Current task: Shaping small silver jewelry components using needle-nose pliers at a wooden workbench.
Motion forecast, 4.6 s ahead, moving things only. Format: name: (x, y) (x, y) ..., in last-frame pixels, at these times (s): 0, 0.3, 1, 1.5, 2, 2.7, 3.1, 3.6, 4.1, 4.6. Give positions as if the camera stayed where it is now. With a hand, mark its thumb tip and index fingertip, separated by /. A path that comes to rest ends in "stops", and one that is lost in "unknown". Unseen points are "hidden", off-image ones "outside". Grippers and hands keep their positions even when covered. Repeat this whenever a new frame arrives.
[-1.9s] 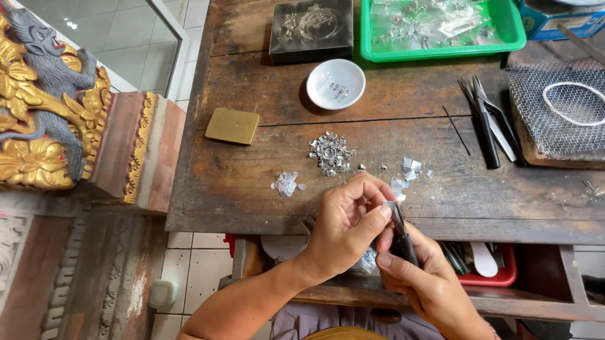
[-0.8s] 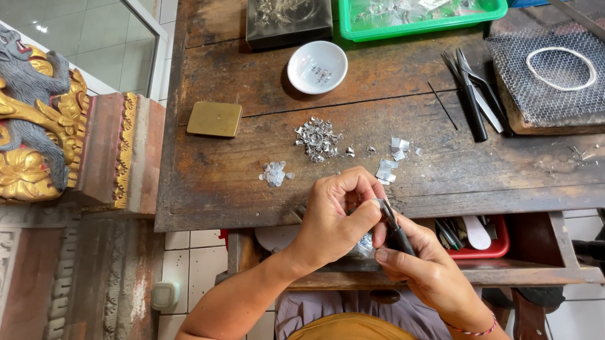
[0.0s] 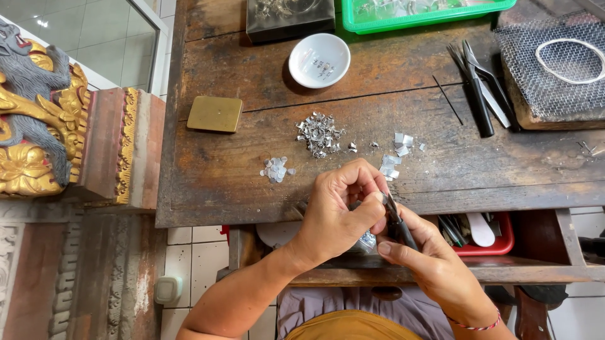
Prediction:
left hand: (379, 198)/(370, 208) (381, 196)/(369, 206) (379, 193)/(371, 202) (386, 193)/(374, 204) (384, 197)/(374, 209) (380, 203)/(370, 209) (381, 203)/(371, 209) (393, 193)/(381, 200) (383, 196)/(370, 206) (380, 199)/(370, 204)
right hand: (380, 245)/(373, 228) (379, 244)/(369, 218) (383, 245)/(381, 240) (379, 237)/(372, 223) (379, 239)/(376, 228) (384, 245)/(374, 224) (384, 244)/(378, 235) (385, 237)/(383, 228) (380, 239)/(377, 230) (382, 246)/(381, 239)

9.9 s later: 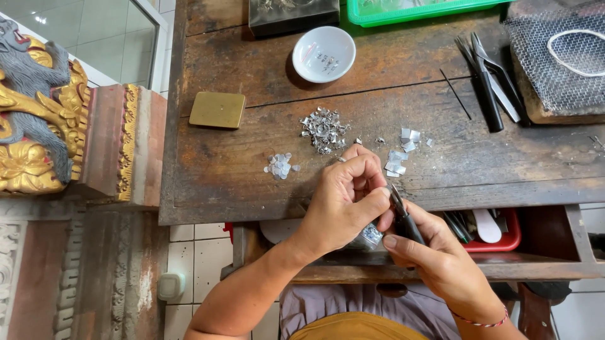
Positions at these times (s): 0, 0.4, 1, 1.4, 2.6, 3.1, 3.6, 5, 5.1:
right hand: (385, 239)/(381, 231) (386, 240)/(385, 235) (385, 235)/(382, 226) (382, 238)/(381, 231) (390, 254)/(394, 247) (392, 257)/(398, 249) (384, 238)/(386, 234) stops

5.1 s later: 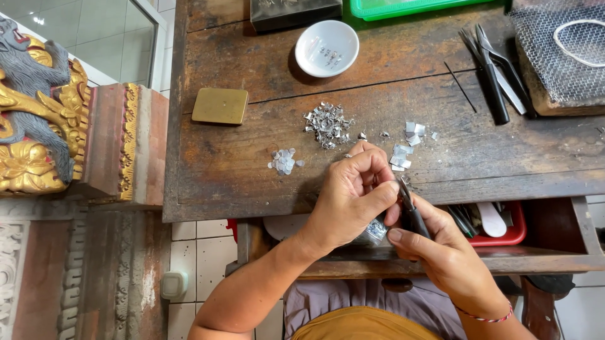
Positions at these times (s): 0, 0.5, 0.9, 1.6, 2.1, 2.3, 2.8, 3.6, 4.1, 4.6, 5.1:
black-handled needle-nose pliers: (411, 216) (410, 218) (411, 219) (411, 215) (409, 210) (408, 209) (412, 208) (452, 157) (423, 166) (427, 154) (442, 137)
small silver disc: (398, 183) (394, 186) (393, 187) (395, 181) (392, 177) (391, 177) (392, 176) (372, 126) (368, 111) (376, 112) (376, 116)
left hand: (396, 188)/(386, 196) (392, 190)/(383, 196) (395, 188)/(384, 194) (391, 185)/(384, 190) (389, 182)/(383, 186) (389, 182)/(382, 186) (389, 176)/(379, 181) (367, 128)/(375, 124) (368, 112)/(372, 101) (374, 120)/(368, 105) (381, 127)/(379, 108)
right hand: (390, 232)/(390, 225) (390, 236)/(394, 232) (392, 240)/(397, 235) (388, 229)/(389, 226) (390, 229)/(391, 226) (392, 230)/(392, 225) (395, 230)/(398, 221) (432, 163)/(423, 154) (433, 145)/(405, 142) (434, 143)/(410, 137) (444, 133)/(424, 117)

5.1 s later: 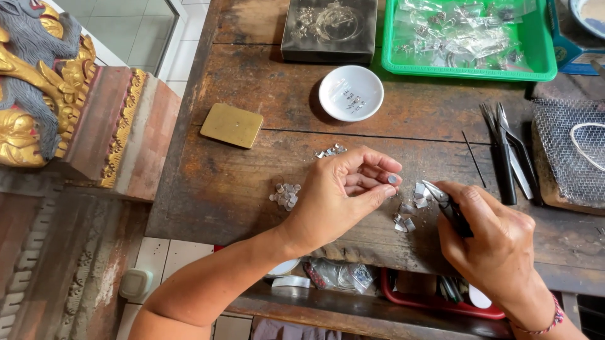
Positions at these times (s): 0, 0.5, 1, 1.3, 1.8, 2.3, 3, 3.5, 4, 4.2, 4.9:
black-handled needle-nose pliers: (452, 211) (451, 207) (451, 206) (446, 211) (447, 210) (438, 212) (430, 214) (431, 217) stops
small silver disc: (392, 179) (394, 180) (396, 182) (397, 183) (394, 175) (400, 182) (401, 187) stops
right hand: (453, 206)/(438, 186) (451, 208)/(441, 186) (451, 207)/(442, 185) (448, 209)/(432, 191) (449, 210)/(433, 181) (449, 209)/(429, 180) (416, 208)/(420, 181) (424, 211)/(418, 187) (430, 221)/(420, 192) stops

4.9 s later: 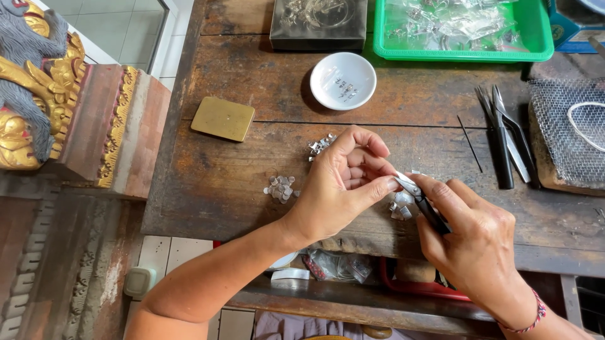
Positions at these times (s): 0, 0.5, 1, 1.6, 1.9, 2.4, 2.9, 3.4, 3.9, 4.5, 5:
left hand: (398, 184)/(383, 159) (396, 181)/(383, 161) (397, 182)/(384, 160) (398, 184)/(381, 153) (397, 183)/(380, 156) (394, 180)/(382, 158) (398, 184)/(381, 156) (396, 182)/(379, 156) (397, 182)/(379, 156) (395, 181)/(380, 157) (397, 180)/(413, 175)

